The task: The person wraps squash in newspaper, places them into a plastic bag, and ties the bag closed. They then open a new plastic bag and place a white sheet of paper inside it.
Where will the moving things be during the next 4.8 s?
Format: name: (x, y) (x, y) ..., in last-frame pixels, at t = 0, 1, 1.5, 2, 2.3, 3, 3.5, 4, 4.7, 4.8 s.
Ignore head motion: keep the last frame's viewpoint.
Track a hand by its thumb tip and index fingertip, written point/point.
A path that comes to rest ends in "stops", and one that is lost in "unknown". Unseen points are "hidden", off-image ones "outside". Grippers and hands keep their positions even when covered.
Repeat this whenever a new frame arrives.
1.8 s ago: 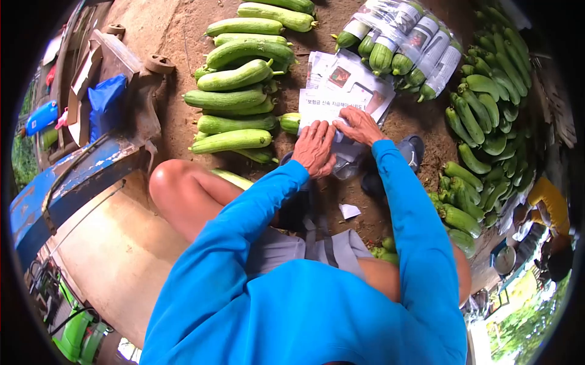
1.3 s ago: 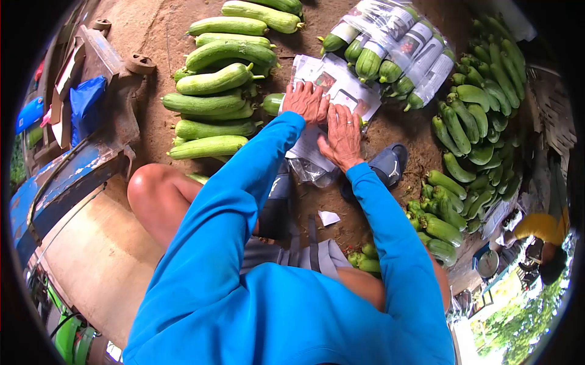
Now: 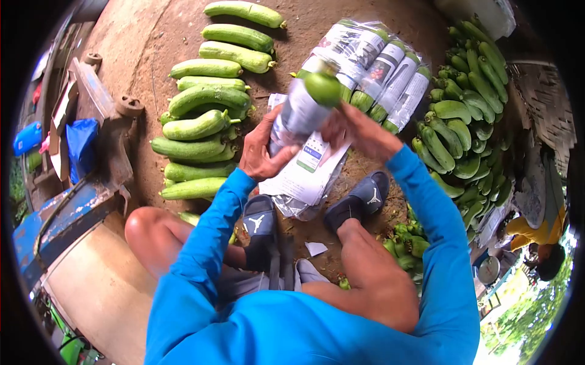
green squash: (303, 108) (318, 70) (331, 62) (348, 44) (351, 42) (373, 49) (360, 48) (351, 43) hidden hidden
newspaper sheet: (300, 114) (319, 69) (330, 63) (352, 39) (356, 37) (373, 48) (360, 48) (351, 43) hidden hidden
clear plastic bag of wrapped squash: (370, 73) (375, 75) (372, 74) (372, 72) (371, 71) (374, 70) (367, 74) (366, 76) (424, 109) (474, 174)
left hand: (297, 146)/(284, 104) (326, 74)/(309, 68) (335, 76)/(318, 60) (336, 63)/(318, 52) (336, 67)/(313, 54) (340, 70)/(343, 62) (332, 49)/(318, 53) (332, 49)/(313, 58) outside unknown
right hand: (340, 99)/(322, 126) (334, 42)/(347, 45) (334, 43)/(342, 42) (331, 47)/(339, 39) (337, 50)/(343, 48) (393, 123)/(398, 125) (390, 129)/(398, 132) (400, 118)/(398, 133) (545, 145)/(533, 165) unknown

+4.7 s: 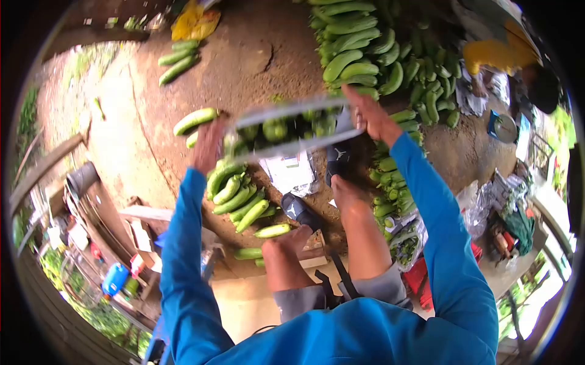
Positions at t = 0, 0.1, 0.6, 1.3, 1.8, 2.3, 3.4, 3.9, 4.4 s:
green squash: hidden hidden hidden (534, 228) hidden (478, 326) hidden hidden hidden
newspaper sheet: hidden hidden hidden (534, 224) hidden (478, 323) hidden hidden hidden
clear plastic bag of wrapped squash: (288, 128) (309, 157) (448, 288) (459, 249) (471, 307) (433, 321) (465, 333) (536, 271) (567, 229)
left hand: (215, 141)/(222, 116) (215, 174)/(224, 149) (296, 350)/(290, 339) (464, 14)/(391, 45) unknown
right hand: (345, 84)/(352, 101) (375, 118)/(376, 137) (472, 315)/(461, 331) (477, 336)/(465, 315) outside outside (430, 351)/(421, 353) (511, 296)/(507, 304) (558, 241)/(555, 248)

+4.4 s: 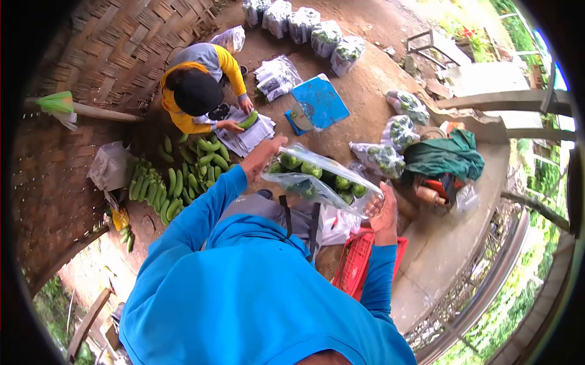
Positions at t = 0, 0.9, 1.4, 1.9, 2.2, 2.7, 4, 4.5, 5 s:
clear plastic bag of wrapped squash: (322, 179) (347, 79) (328, 90) (317, 94) (312, 94) (318, 100) stops
left hand: (287, 136)/(280, 151) (331, 46)/(325, 55) (296, 66)/(294, 74) (286, 83)/(282, 91) (280, 93)/(274, 92) (297, 173)/(293, 171) (292, 212)/(287, 213) (292, 212)/(288, 214) (292, 140)/(294, 145)
right hand: (385, 182)/(385, 197) (386, 84)/(384, 95) (330, 110)/(327, 112) (312, 121)/(315, 125) (312, 124)/(316, 129) (319, 129)/(323, 132) (323, 189)/(322, 179) (322, 170)/(325, 165) (299, 116)/(301, 107)

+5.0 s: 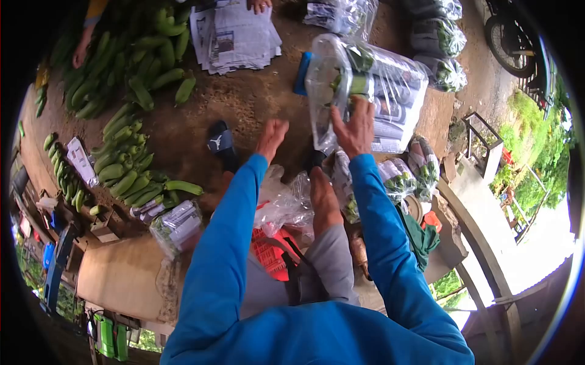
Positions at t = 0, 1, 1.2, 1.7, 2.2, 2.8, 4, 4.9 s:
clear plastic bag of wrapped squash: (370, 96) (382, 107) (404, 121) (402, 200) (281, 158) (275, 149) (273, 154) (274, 156)
left hand: (287, 119)/(283, 124) (354, 82)/(353, 106) (418, 123)/(403, 141) (428, 252)/(412, 264) (276, 188)/(272, 201) (278, 185)/(274, 182) (268, 193)/(261, 192) (301, 214)/(297, 194)
right hand: (337, 107)/(354, 96) (413, 110)/(405, 124) (445, 146)/(435, 146) (442, 233)/(439, 226) (301, 175)/(301, 181) (279, 173)/(281, 173) (286, 184)/(292, 178) (261, 178)/(262, 172)

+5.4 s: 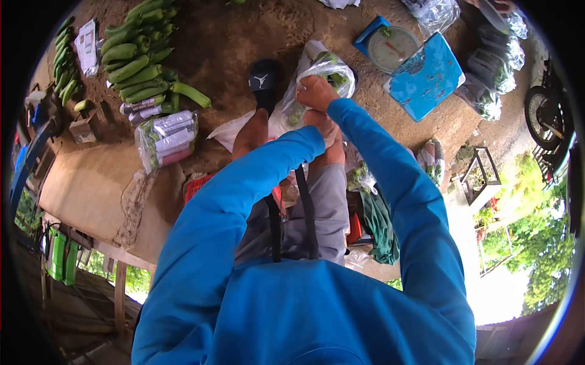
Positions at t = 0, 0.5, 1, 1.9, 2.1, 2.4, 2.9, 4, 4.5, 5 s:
clear plastic bag of wrapped squash: (318, 84) (320, 81) (327, 77) (329, 81) (330, 78) (334, 78) (336, 82) (336, 83) (332, 83) (330, 81)
left hand: (334, 126)/(333, 121) (315, 134)/(313, 129) (299, 112)/(294, 113) (310, 109)/(302, 113) (311, 112)/(304, 112) (333, 106)/(326, 111) (327, 103)/(328, 103) (322, 108)/(328, 102) (318, 104)/(315, 106) (315, 105)/(306, 107)
right hand: (299, 90)/(301, 83) (318, 87)/(316, 87) (313, 103)/(319, 108) (309, 124)/(321, 105) (307, 125)/(315, 102) (306, 120)/(314, 106) (310, 113)/(315, 112) (308, 115)/(313, 113) (308, 113)/(316, 108) (308, 111)/(318, 107)

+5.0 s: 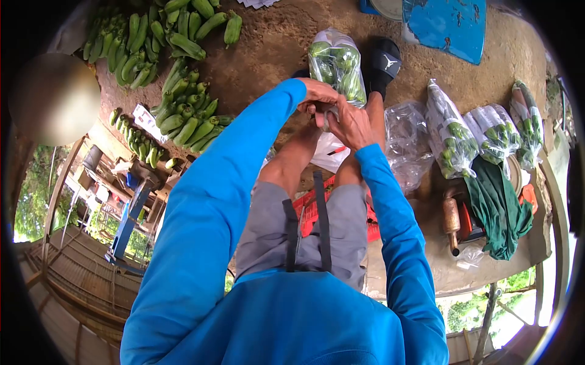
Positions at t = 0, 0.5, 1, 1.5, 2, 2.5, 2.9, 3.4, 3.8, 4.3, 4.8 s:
clear plastic bag of wrapped squash: (335, 68) (334, 68) (333, 69) (330, 70) (326, 75) (321, 80) (320, 85) (310, 91) (319, 85) stops
left hand: (335, 102)/(325, 109) (325, 80)/(325, 69) (338, 82)/(335, 92) (324, 86)/(324, 93) (328, 118)/(334, 119) (327, 114)/(329, 118) (330, 124)/(337, 123) (328, 118)/(335, 117) (326, 118)/(329, 118) stops
right hand: (332, 112)/(339, 102) (331, 113)/(338, 110) (326, 115)/(334, 113) (330, 110)/(337, 111) (332, 110)/(340, 115) (331, 115)/(340, 111) (334, 100)/(345, 98) (319, 101)/(337, 110) (339, 107)/(340, 102) (344, 111)/(330, 103) (345, 108)/(342, 104)

